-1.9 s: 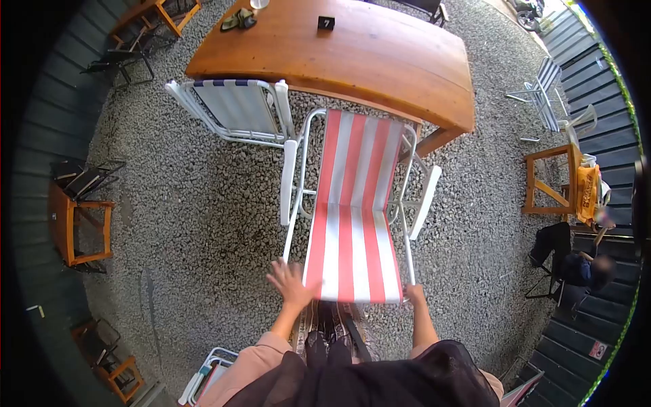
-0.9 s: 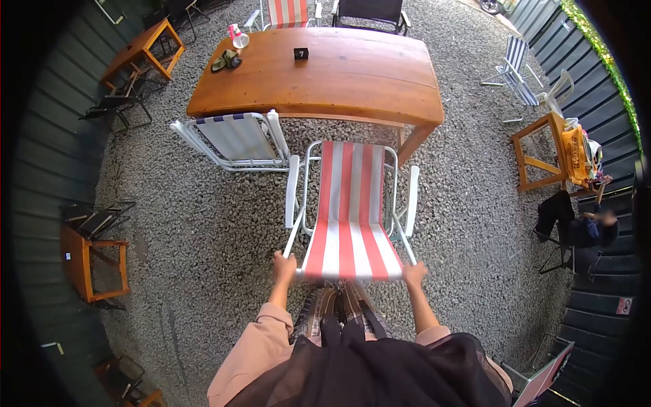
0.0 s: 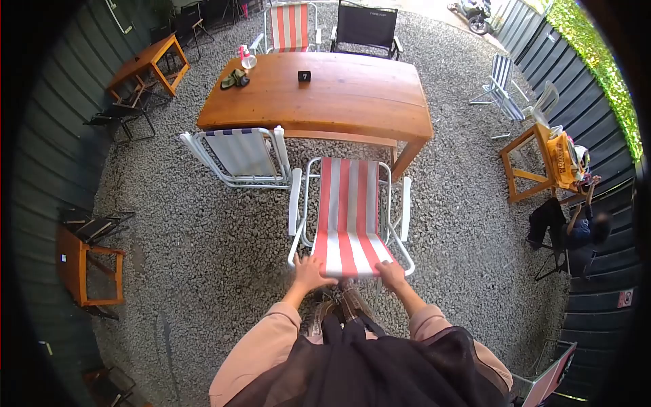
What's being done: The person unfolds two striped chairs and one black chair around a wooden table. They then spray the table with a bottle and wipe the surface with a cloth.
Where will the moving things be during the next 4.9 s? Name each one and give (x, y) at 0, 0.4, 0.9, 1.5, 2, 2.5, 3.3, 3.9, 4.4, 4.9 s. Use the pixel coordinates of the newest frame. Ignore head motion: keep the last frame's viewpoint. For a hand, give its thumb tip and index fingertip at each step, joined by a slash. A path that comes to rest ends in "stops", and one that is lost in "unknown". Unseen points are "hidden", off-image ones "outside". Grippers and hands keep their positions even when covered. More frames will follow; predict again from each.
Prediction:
red and white striped folding chair: (349, 222) (349, 221) (349, 227) (351, 233) (353, 228) (364, 230) (379, 238) stops
blue and white striped folding chair: (241, 156) (241, 156) (241, 156) (241, 156) (241, 156) (241, 156) (241, 156) (244, 153) (240, 183) (235, 186)
left hand: (330, 275)/(320, 262) (313, 274)/(318, 273) (317, 288)/(322, 278) (333, 300)/(336, 289) (334, 300)/(334, 289) (261, 297)/(260, 290) (208, 256)/(208, 257) (225, 134)/(226, 126) (221, 163)/(224, 160) (216, 170)/(218, 172)
right hand: (380, 271)/(377, 267) (380, 277)/(377, 277) (383, 290)/(380, 288) (395, 298)/(390, 288) (399, 305)/(390, 284) (370, 309)/(373, 296) (273, 239)/(282, 235) (255, 134)/(255, 123) (249, 155)/(252, 153) (249, 164)/(249, 162)

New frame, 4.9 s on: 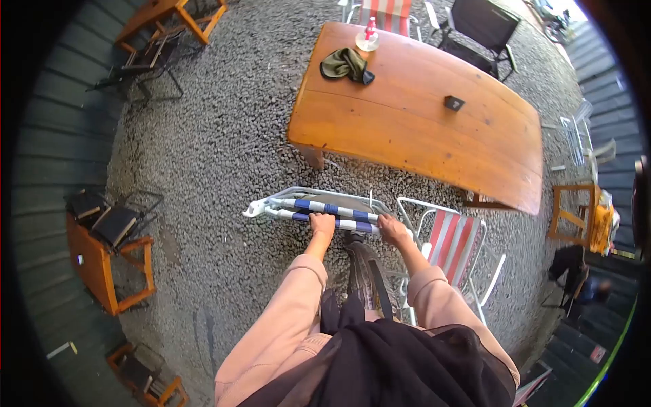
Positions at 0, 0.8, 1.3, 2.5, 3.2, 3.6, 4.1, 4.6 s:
blue and white striped folding chair: (328, 212) (315, 274) (312, 278) (319, 288) (325, 290) (329, 286) (324, 277) (321, 289)
left hand: (329, 222)/(329, 222) (306, 293)/(308, 291) (312, 301)/(313, 300) (317, 339)/(320, 320) (316, 347)/(305, 336) (285, 341)/(286, 345) (265, 329)/(263, 331) (260, 331)/(259, 333)
right hand: (381, 227)/(380, 222) (355, 304)/(354, 300) (352, 321)/(353, 311) (325, 278)/(329, 268) (332, 250)/(340, 237) (375, 346)/(384, 345) (373, 341)/(379, 343) (359, 355)/(364, 357)

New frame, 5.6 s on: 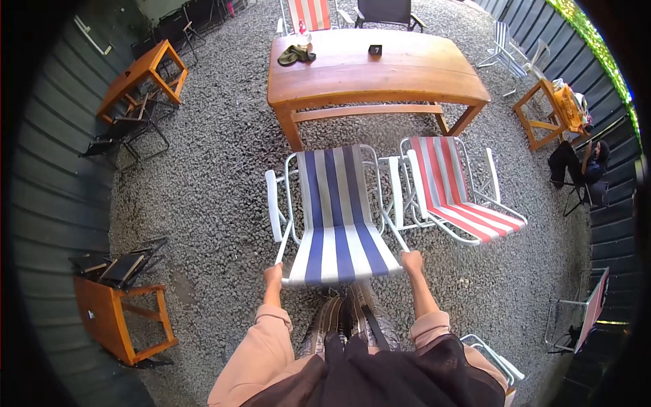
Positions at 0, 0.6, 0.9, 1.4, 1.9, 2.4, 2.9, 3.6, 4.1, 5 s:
red and white striped folding chair: (449, 199) (449, 199) (449, 199) (449, 199) (449, 199) (449, 199) (449, 199) (448, 200) (436, 203) (425, 172)
left hand: (280, 263)/(280, 268) (279, 266)/(281, 274) (282, 280)/(281, 287) (281, 265)/(281, 274) (254, 265)/(279, 265) (361, 323)/(353, 323) (487, 286)/(484, 283) (528, 230)/(514, 222) (514, 210)/(504, 217) (520, 285)/(521, 288)
right hand: (402, 251)/(408, 257) (399, 250)/(404, 257) (398, 265)/(403, 272) (397, 251)/(404, 259) (404, 239)/(395, 259) (422, 328)/(425, 328) (496, 325)/(494, 328) (534, 246)/(533, 247) (537, 209)/(536, 212) (513, 212)/(509, 209)

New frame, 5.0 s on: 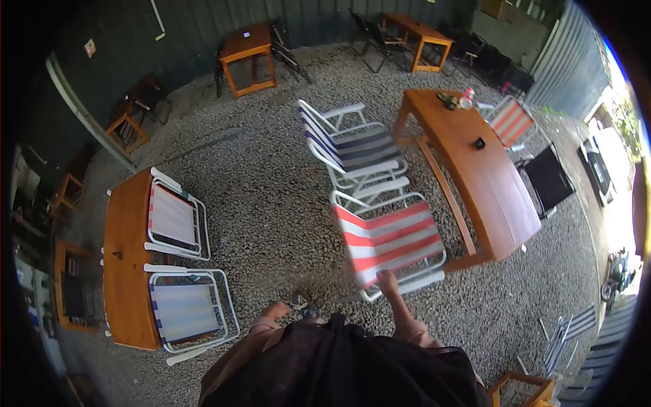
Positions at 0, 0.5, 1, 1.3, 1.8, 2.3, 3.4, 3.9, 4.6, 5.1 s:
left hand: (289, 310)/(285, 314) (246, 259)/(244, 264) (240, 167)/(240, 172) (233, 159)/(231, 164) (256, 87)/(254, 90) (281, 77)/(279, 79) (400, 66)/(399, 68) (427, 75)/(425, 77) (441, 75)/(441, 77) (466, 82)/(463, 89)
right hand: (375, 274)/(379, 273) (343, 211)/(344, 222) (325, 144)/(330, 152) (307, 110)/(309, 117) (307, 112)/(307, 114) (329, 78)/(330, 81) (391, 79)/(389, 81) (421, 71)/(410, 71) (441, 86)/(440, 88) (448, 90)/(451, 92)

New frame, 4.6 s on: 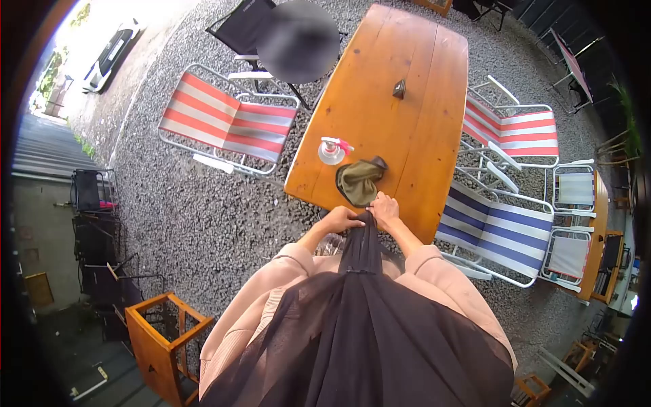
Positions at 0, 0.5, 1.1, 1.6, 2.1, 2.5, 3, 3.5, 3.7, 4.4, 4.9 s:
clear spray bottle with pink trigger: (333, 151) (333, 151) (333, 151) (329, 150) (340, 147) (326, 172) (335, 182) (338, 192) (330, 190) (315, 184) (308, 187)
olive green and gray cloth: (360, 181) (360, 181) (358, 179) (362, 196) (364, 200) (364, 203) (409, 223) (441, 254) (425, 259) (412, 229) (418, 218)
left hand: (362, 225)/(353, 225) (343, 159)/(344, 162) (328, 165)/(312, 148) (329, 152)/(324, 145) (339, 147)/(344, 130) (341, 162)/(338, 147) (350, 171)/(350, 159) (375, 172)/(366, 183) (363, 164)/(358, 181) (329, 155)/(327, 172) (329, 155)/(321, 178)
right hand: (368, 209)/(373, 208) (363, 192)/(367, 180) (348, 198)/(353, 178) (353, 211)/(359, 198) (352, 191)/(367, 197) (368, 181)/(374, 194) (432, 239)/(433, 232) (463, 266)/(463, 260) (468, 259)/(459, 259) (451, 225)/(437, 230) (445, 215)/(435, 214)

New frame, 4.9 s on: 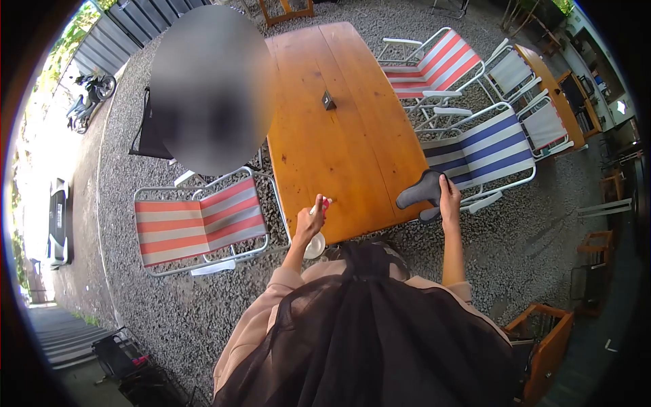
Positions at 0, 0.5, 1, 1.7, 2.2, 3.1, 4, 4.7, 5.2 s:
clear spray bottle with pink trigger: (315, 234) (310, 238) (317, 234) (401, 234) (419, 240) (380, 236) (401, 220) (286, 244) (278, 218)
olive green and gray cloth: (422, 193) (412, 192) (398, 181) (382, 184) (358, 181) (264, 208) (296, 157) (287, 150) (329, 125)
left hand: (317, 195)/(322, 218) (310, 202)/(313, 223) (309, 199)/(321, 209) (383, 191)/(370, 187) (349, 188)/(340, 184) (258, 210)/(258, 217) (307, 185)/(289, 176) (283, 230)/(287, 235) (272, 201)/(277, 209)
right hand: (444, 174)/(435, 179) (432, 171)/(424, 179) (409, 164)/(415, 158) (403, 215)/(406, 208) (422, 214)/(418, 219) (362, 214)/(370, 222) (406, 192)/(402, 196) (298, 177)/(299, 156) (343, 102)/(342, 101)

